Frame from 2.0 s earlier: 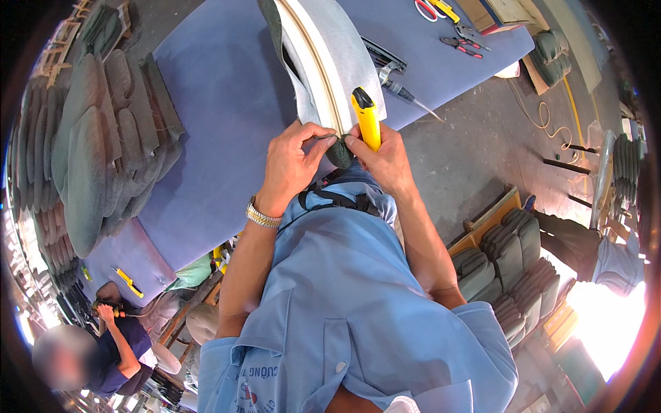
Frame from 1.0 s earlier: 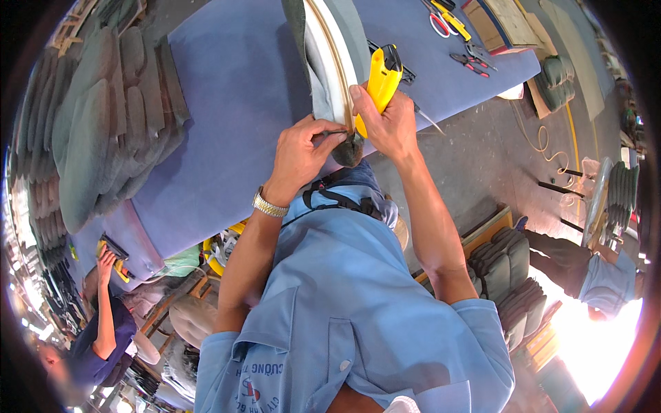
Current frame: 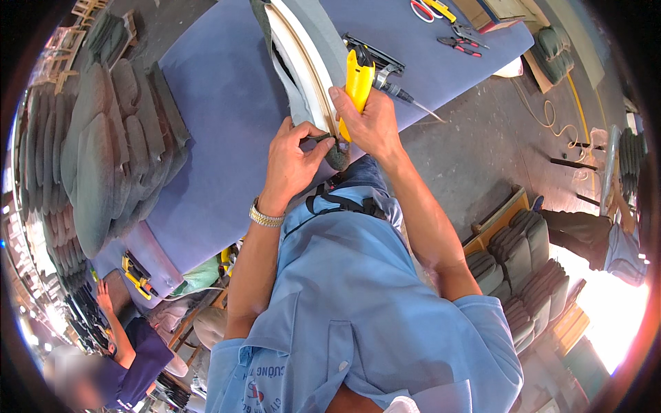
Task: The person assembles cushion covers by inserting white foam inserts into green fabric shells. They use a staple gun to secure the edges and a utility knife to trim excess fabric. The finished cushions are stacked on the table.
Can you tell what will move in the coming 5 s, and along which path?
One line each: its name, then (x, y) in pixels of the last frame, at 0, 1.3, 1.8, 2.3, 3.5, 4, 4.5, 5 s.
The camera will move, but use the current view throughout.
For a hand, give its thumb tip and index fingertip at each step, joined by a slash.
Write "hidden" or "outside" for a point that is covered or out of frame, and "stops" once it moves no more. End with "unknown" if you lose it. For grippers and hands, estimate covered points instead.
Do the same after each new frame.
yellow utility knife: (355, 91) (345, 88) (339, 82) (336, 81) (332, 78) (338, 80) (361, 81) (351, 98)
left hand: (329, 143)/(321, 137) (331, 147)/(326, 144) (330, 144)/(324, 142) (325, 143)/(319, 143) (316, 143)/(312, 149) (311, 143)/(307, 149) (307, 147)/(304, 151) (301, 147)/(301, 140)
right hand: (331, 94)/(341, 104) (326, 93)/(336, 99) (322, 85)/(331, 92) (321, 81)/(328, 91) (316, 78)/(324, 94) (321, 77)/(323, 99) (348, 69)/(344, 86) (337, 92)/(336, 110)

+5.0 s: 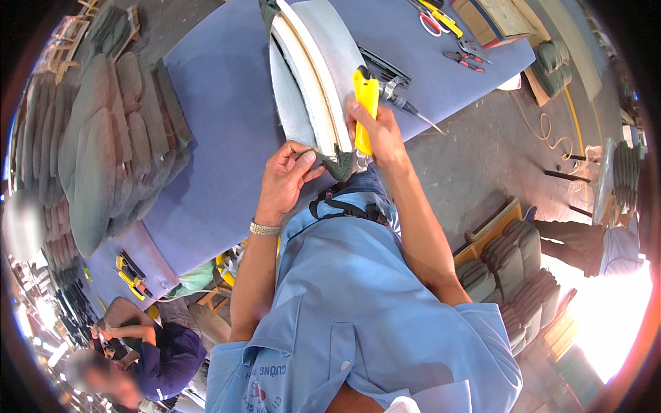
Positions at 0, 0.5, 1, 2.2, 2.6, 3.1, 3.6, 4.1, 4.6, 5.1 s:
green fabric cushion with white foam and plywood core: (313, 81) (300, 86) (295, 95) (324, 93) (320, 89) (313, 91) (311, 88) (326, 77) (302, 97) (307, 101)
yellow utility knife: (365, 110) (336, 127) (396, 75) (415, 61) stops
left hand: (310, 155)/(310, 148) (346, 180)/(318, 154) (341, 166)/(304, 169) (374, 145)/(337, 149) (368, 146)/(332, 151) (361, 153)/(323, 163) (362, 157)/(324, 167) (388, 159)/(349, 162) (357, 157)/(322, 165) (331, 167)/(295, 155)
right hand: (349, 103)/(346, 121) (333, 139)/(329, 135) (390, 84)/(390, 80) (336, 150)/(352, 140) (325, 151)/(347, 143) (316, 152)/(322, 148) (347, 139)/(338, 150) (368, 135)/(363, 149) (334, 134)/(322, 138) (329, 101)/(308, 102)

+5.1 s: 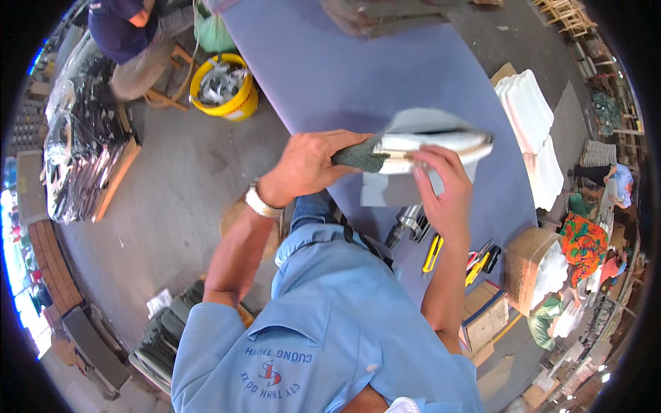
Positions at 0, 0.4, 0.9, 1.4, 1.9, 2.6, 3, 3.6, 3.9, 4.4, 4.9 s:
green fabric cushion with white foam and plywood core: (418, 153) (421, 146) (445, 151) (458, 148) (458, 123) (449, 138) (450, 141) (451, 127) stops
left hand: (354, 172)/(367, 139) (340, 104)/(407, 83) (392, 123)/(435, 72) (407, 112)/(425, 67) (375, 150)/(365, 112) (413, 201)/(410, 156) (415, 202)/(417, 160) (393, 176)/(388, 145) (387, 172)/(387, 146) (385, 173)/(389, 152) (380, 162)/(383, 148)
right hand: (418, 172)/(418, 154) (430, 152)/(450, 106) (456, 109)/(443, 93) (457, 105)/(455, 93) (402, 110)/(400, 100) (455, 173)/(432, 194) (432, 165)/(424, 198) (408, 150)/(407, 168) (400, 153)/(398, 155) (395, 157)/(395, 155) (398, 165)/(398, 164)

